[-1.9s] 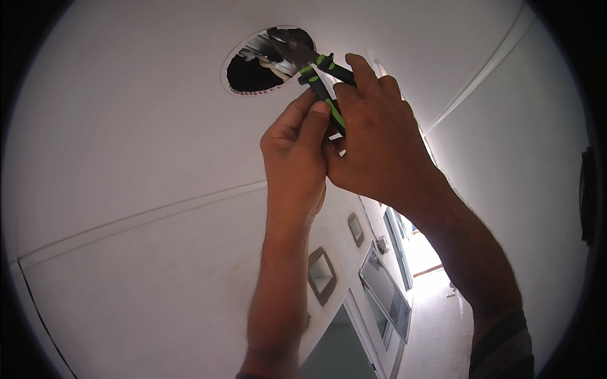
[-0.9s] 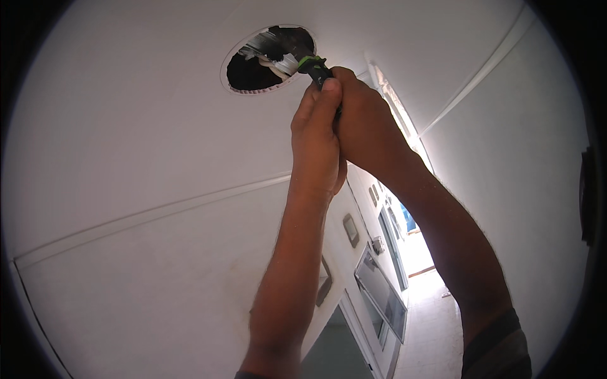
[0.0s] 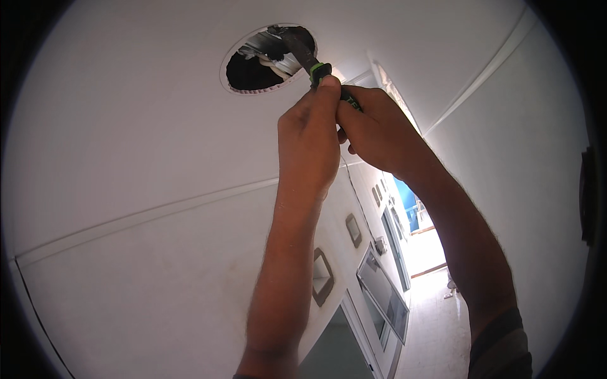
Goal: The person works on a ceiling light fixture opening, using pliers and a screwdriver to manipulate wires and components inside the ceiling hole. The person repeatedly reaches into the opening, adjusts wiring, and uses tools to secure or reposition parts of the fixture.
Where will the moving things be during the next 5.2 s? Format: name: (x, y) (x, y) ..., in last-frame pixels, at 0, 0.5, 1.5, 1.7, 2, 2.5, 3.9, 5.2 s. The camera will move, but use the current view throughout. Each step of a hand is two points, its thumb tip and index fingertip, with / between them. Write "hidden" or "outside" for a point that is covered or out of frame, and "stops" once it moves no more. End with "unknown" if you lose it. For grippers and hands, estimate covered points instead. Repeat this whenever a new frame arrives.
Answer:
green and black handled snips: (321, 73) (305, 62) (386, 290) (418, 364) outside outside outside outside
left hand: (329, 73)/(349, 103) (349, 84)/(334, 93) (345, 349)/(338, 329) outside outside outside outside (297, 377)/(291, 364)
right hand: (332, 103)/(329, 121) (292, 95)/(306, 110) (396, 305)/(389, 303) (419, 374)/(417, 377) outside outside outside unknown

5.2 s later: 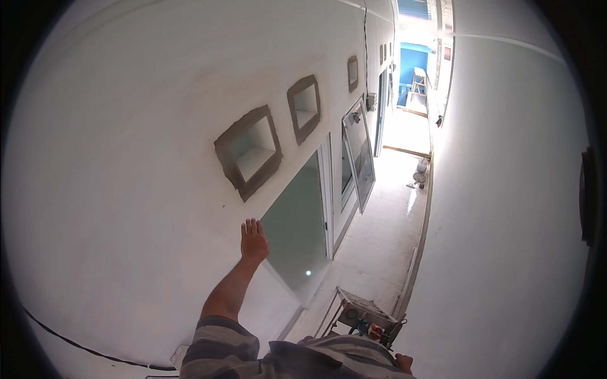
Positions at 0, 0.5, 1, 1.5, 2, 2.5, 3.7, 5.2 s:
left hand: (263, 239)/(257, 220) (242, 207)/(244, 190) (271, 255)/(266, 241) (315, 289)/(312, 280) (339, 273)/(336, 262) (342, 271)/(340, 261) (344, 266)/(344, 258) unknown
right hand: (393, 356)/(394, 358) (391, 366)/(394, 365) (394, 356)/(392, 357) (407, 344)/(406, 345) (418, 336)/(417, 338) stops

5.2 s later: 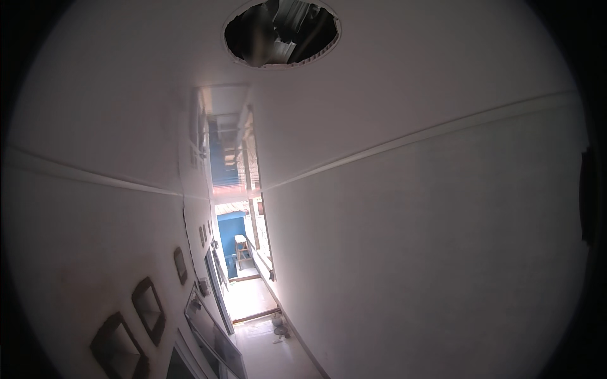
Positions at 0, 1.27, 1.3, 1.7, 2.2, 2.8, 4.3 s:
right hand: outside (372, 272)/(376, 264) (369, 246)/(373, 234) (312, 76)/(317, 50) (313, 66)/(318, 55) (313, 67)/(320, 53) (278, 35)/(279, 32)

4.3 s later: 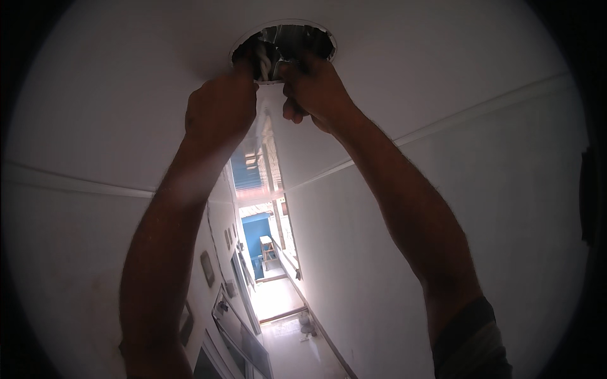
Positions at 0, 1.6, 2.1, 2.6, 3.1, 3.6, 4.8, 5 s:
blue handled cutting pliers: hidden outside outside outside hidden hidden (369, 354) (372, 279)
right hand: (280, 67)/(281, 60) outside outside outside outside outside (368, 365)/(356, 357) (385, 297)/(369, 286)

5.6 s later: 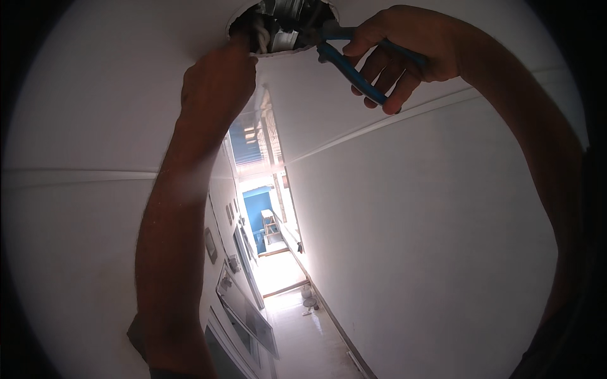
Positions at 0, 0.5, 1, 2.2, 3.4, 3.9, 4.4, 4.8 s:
blue handled cutting pliers: (341, 47) (348, 38) (340, 54) (317, 75) (339, 45) (324, 67) (331, 63) (337, 49)
right hand: (349, 51)/(354, 68) (338, 37)/(354, 61) (325, 62)/(339, 76) (302, 71)/(291, 90) (326, 46)/(342, 64) (301, 80)/(306, 96) (318, 69)/(329, 86) (315, 57)/(340, 70)

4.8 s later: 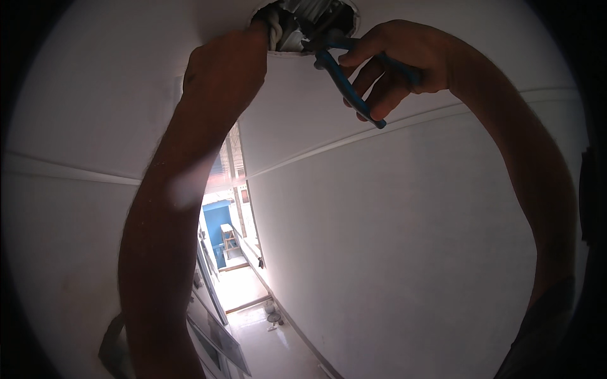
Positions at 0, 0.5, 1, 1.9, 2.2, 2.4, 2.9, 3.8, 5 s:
blue handled cutting pliers: (340, 59) (339, 62) (289, 74) (323, 67) (330, 65) (317, 72) (323, 66) (333, 33) (339, 49)
left hand: (256, 54)/(247, 43) (261, 54)/(256, 40) (247, 54)/(251, 43) (337, 86)/(343, 94) (330, 74)/(349, 82) (299, 69)/(338, 48) (301, 60)/(338, 39) (324, 38)/(357, 41) (338, 48)/(365, 47)
right hand: (338, 59)/(350, 77) (335, 59)/(340, 83) (277, 77)/(269, 96) (348, 62)/(358, 56) (353, 61)/(347, 36) (337, 69)/(334, 45) (342, 42)/(350, 35) (370, 22)/(366, 17) (361, 77)/(361, 60)

